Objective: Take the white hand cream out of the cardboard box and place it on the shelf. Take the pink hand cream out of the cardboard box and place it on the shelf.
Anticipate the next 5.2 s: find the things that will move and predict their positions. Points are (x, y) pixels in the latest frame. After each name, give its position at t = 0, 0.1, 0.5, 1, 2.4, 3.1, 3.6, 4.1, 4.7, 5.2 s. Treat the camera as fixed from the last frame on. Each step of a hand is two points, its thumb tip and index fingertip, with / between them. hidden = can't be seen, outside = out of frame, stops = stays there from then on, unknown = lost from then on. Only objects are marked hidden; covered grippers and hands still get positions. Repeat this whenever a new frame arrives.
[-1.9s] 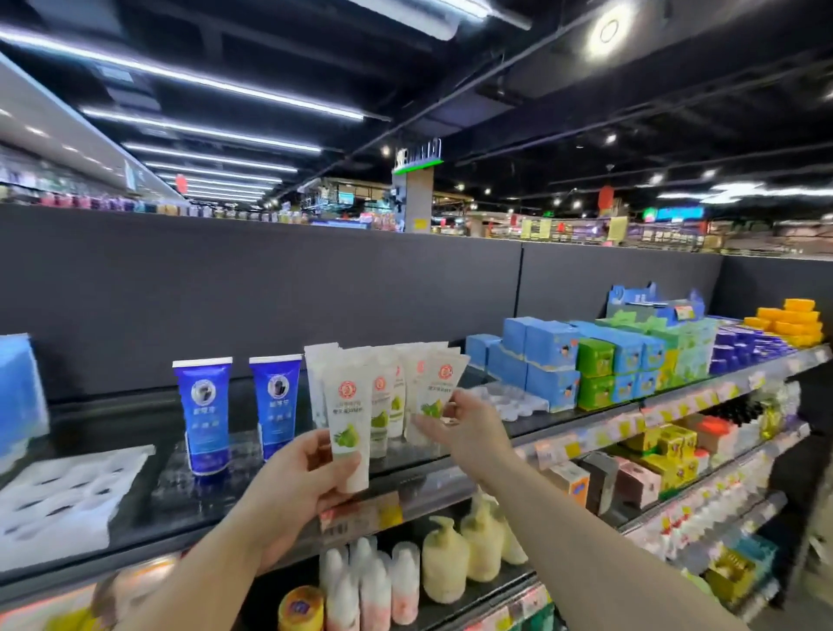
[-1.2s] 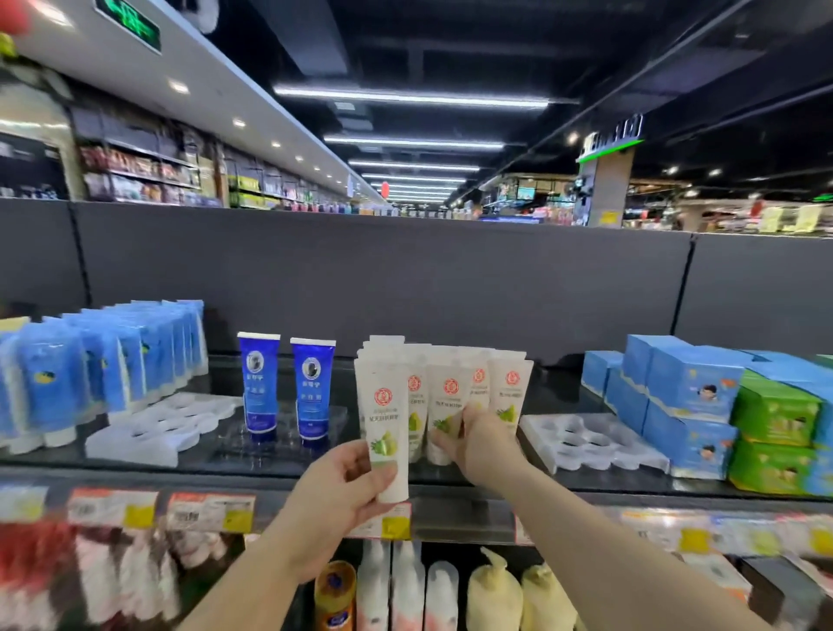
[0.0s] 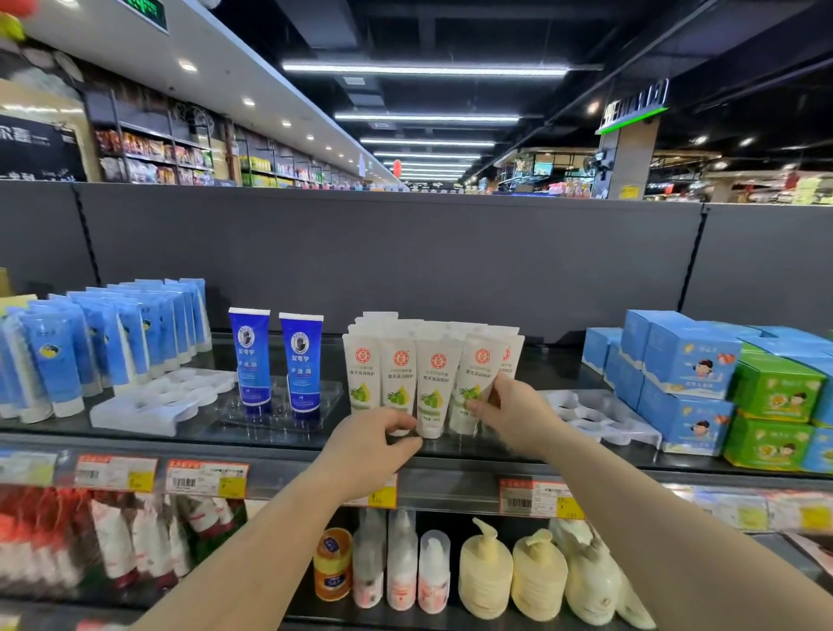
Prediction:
left hand: (419, 434)/(422, 413) (420, 436)/(421, 409) (440, 448)/(434, 386) (441, 454)/(430, 387) outside outside outside outside outside outside
right hand: (467, 400)/(473, 395) (468, 401)/(469, 388) (461, 406)/(468, 400) (465, 405)/(476, 411) outside outside outside outside outside outside

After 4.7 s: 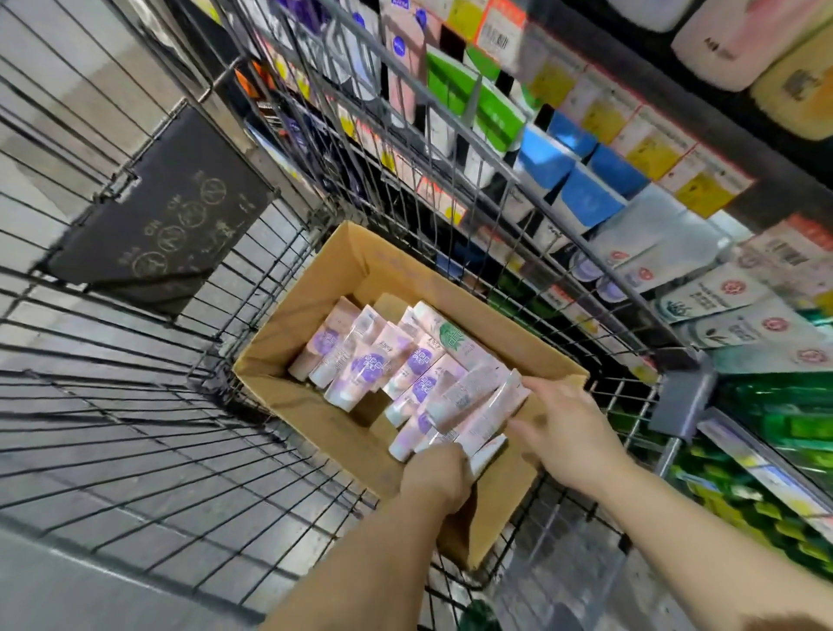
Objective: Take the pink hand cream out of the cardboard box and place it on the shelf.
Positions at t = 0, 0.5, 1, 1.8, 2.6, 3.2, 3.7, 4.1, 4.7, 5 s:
white hand cream tube with green leaf: (483, 458) (492, 393) (526, 389) (518, 379) outside hidden hidden hidden hidden hidden
pink hand cream tube with green aloe print: (453, 338) (453, 338) (453, 338) (448, 340) (675, 393) hidden hidden hidden hidden hidden
left hand: (458, 472)/(458, 479) (488, 420)/(479, 421) (433, 378)/(434, 380) (442, 340)/(418, 316) (680, 526)/(674, 447) unknown
right hand: (508, 413)/(521, 371) (475, 442)/(488, 399) (516, 430)/(521, 403) (509, 415)/(514, 392) (805, 527)/(828, 500) unknown

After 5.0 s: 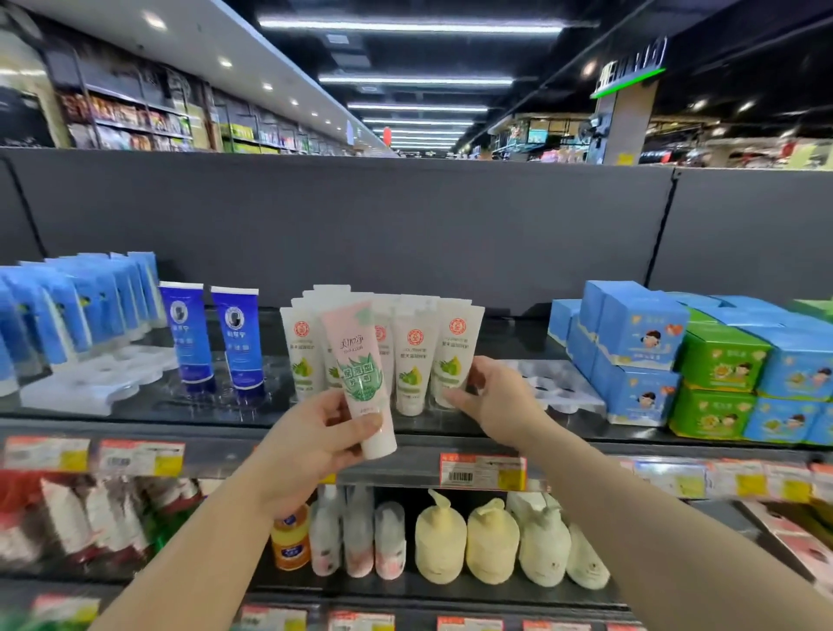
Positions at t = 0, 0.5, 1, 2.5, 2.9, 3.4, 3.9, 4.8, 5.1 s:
white hand cream tube with green leaf: (454, 354) (448, 357) (441, 366) (466, 362) (466, 362) (466, 362) (466, 362) hidden hidden
pink hand cream tube with green aloe print: (359, 377) (350, 391) (339, 404) (532, 351) (573, 347) (582, 358) (606, 360) hidden hidden
left hand: (380, 425)/(384, 397) (369, 436)/(373, 407) (357, 447)/(364, 421) (546, 396)/(540, 368) (583, 389)/(563, 361) (585, 403)/(562, 374) (501, 396)/(486, 376) unknown
right hand: (442, 388)/(447, 371) (446, 393)/(451, 366) (436, 387)/(440, 370) (609, 405)/(604, 386) (600, 406)/(589, 405) (603, 407)/(593, 408) (507, 424)/(509, 426) outside outside

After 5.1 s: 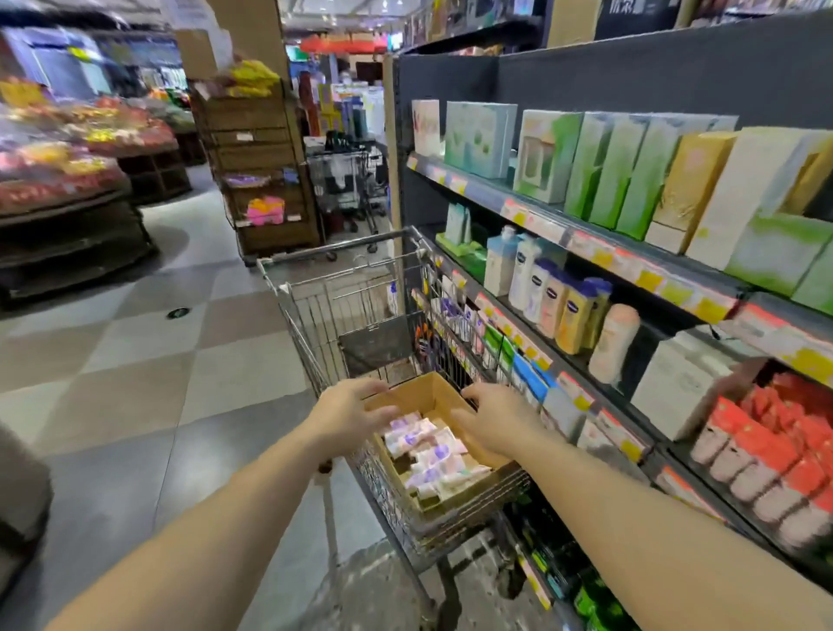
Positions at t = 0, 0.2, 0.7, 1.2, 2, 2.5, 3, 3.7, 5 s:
pink hand cream tube with green aloe print: hidden hidden (446, 418) (463, 461) (488, 427) (488, 438) stops
pink hand cream tube with purple print: hidden hidden hidden hidden (449, 449) (449, 449) (456, 458) (445, 439) (448, 488)
left hand: (399, 406)/(390, 383) (408, 375)/(401, 359) (433, 394)/(431, 391) (458, 475)/(449, 472) (427, 450)/(426, 450) (441, 488)/(456, 476) (440, 483)/(438, 481) (436, 462)/(448, 455) (454, 493)/(456, 497)
right hand: (451, 406)/(461, 390) (457, 368)/(465, 358) (458, 395)/(466, 395) (476, 457)/(476, 456) (470, 432)/(481, 436) (473, 443)/(482, 447) (473, 442)/(482, 444) (470, 445)/(481, 449) (466, 450)/(476, 450)

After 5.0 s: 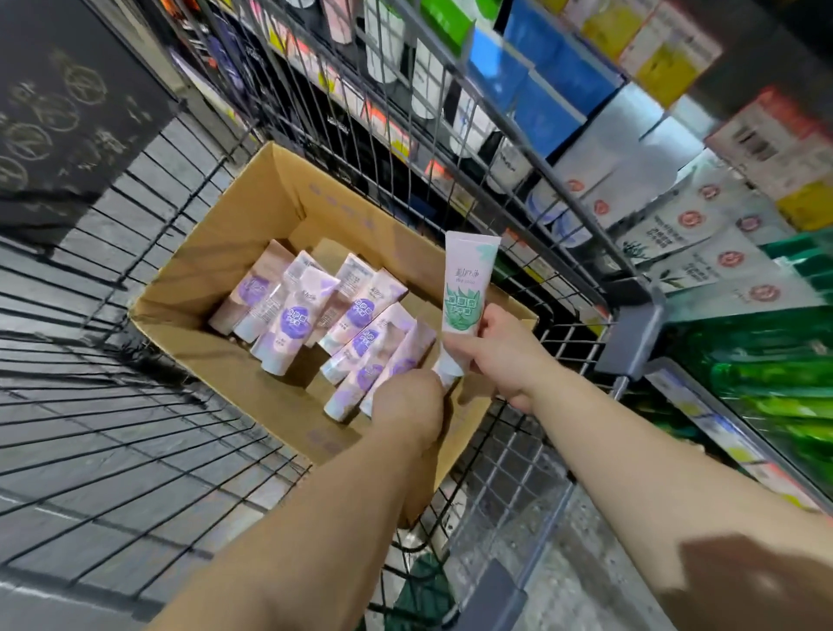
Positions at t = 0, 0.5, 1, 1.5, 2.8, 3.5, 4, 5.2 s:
pink hand cream tube with green aloe print: (445, 373) (396, 327) (360, 75) hidden hidden hidden hidden hidden
left hand: (426, 393)/(427, 390) (395, 391)/(383, 371) (365, 143)/(372, 184) unknown
right hand: (437, 338)/(450, 320) (434, 337)/(446, 319) (469, 249)/(495, 226) unknown

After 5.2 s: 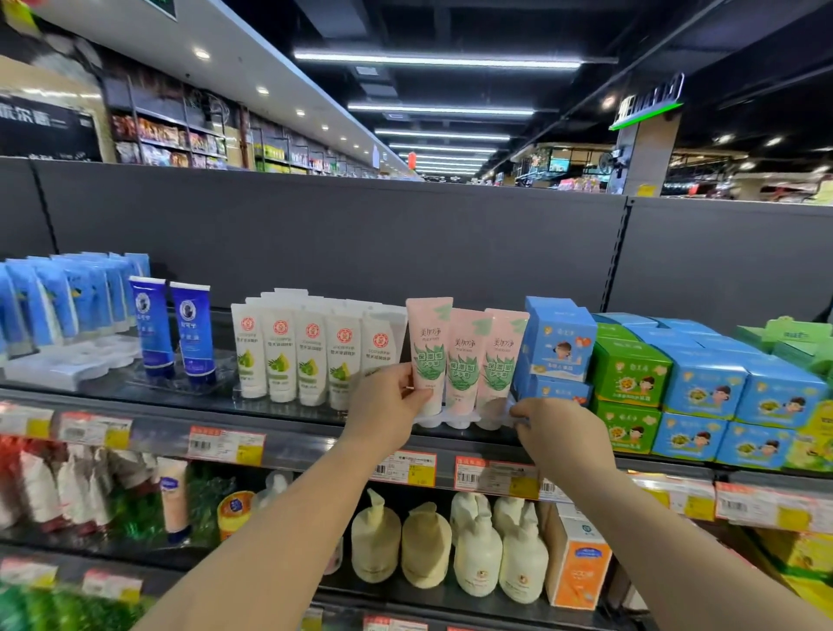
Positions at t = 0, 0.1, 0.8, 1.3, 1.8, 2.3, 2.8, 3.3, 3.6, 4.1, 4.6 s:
left hand: (429, 391)/(432, 374) (429, 398)/(433, 379) (448, 391)/(442, 378) (422, 382)/(400, 355) (18, 471)/(9, 442) outside outside outside outside outside outside
right hand: (526, 411)/(511, 408) (525, 409)/(511, 409) (510, 411)/(516, 418) (447, 344)/(455, 358) (43, 481)/(62, 486) outside outside outside outside outside outside

